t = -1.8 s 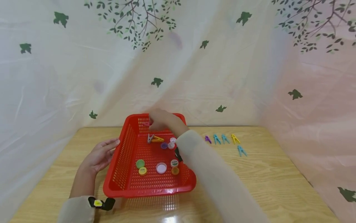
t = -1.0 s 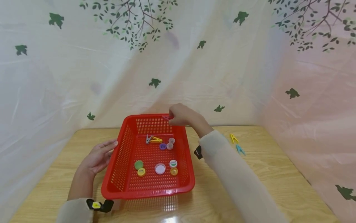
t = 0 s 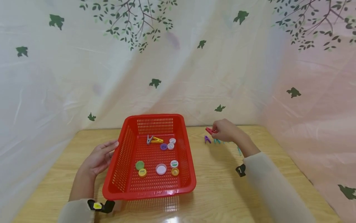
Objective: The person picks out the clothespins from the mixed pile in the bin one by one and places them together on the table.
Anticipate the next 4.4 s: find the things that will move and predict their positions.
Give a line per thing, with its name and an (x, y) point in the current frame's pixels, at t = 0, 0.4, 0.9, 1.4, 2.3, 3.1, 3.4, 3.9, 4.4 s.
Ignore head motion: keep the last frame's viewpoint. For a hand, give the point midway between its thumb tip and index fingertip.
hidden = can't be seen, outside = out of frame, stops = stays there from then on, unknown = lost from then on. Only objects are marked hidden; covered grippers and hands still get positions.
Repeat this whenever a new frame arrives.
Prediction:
red clothespin: (211, 131) (224, 140) (229, 145) (228, 147) stops
right hand: (214, 135) (228, 144) (233, 152) (230, 153) (227, 140) (194, 118) (181, 120) (168, 126) (162, 134)

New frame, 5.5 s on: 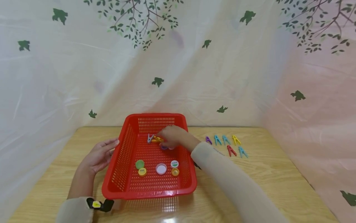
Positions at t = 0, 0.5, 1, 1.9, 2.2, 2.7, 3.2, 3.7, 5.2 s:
yellow clothespin: (157, 140) (156, 140) (158, 147) (158, 150) (159, 149) (159, 148) (158, 147) (159, 147) (159, 128)
right hand: (159, 142) (160, 146) (158, 149) (160, 149) (158, 151) (158, 152) (157, 149) (161, 150) (162, 130)

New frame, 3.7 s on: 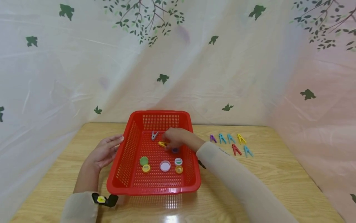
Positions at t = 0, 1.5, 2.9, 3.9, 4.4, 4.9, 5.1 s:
yellow clothespin: (163, 145) (164, 126) (217, 141) (225, 146) stops
right hand: (165, 148) (166, 128) (220, 143) (227, 152) stops

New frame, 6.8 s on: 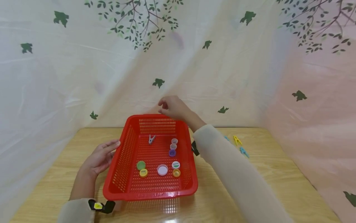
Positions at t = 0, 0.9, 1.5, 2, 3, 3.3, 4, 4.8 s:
pale gray clothespin: (151, 139) (151, 139) (150, 141) (151, 141) (150, 143) (149, 143) (146, 134) (158, 109)
right hand: (159, 109) (148, 129) (148, 138) (153, 142) (153, 144) (151, 145) (148, 137) (160, 113)

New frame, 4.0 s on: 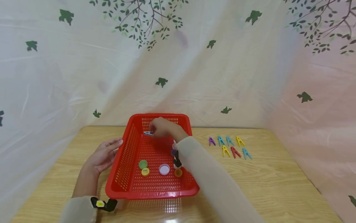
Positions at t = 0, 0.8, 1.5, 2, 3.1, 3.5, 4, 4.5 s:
pale gray clothespin: (149, 133) (161, 109) (195, 108) (214, 124) (215, 145) (213, 147) stops
right hand: (150, 136) (163, 112) (197, 111) (217, 127) (217, 151) (216, 152) stops

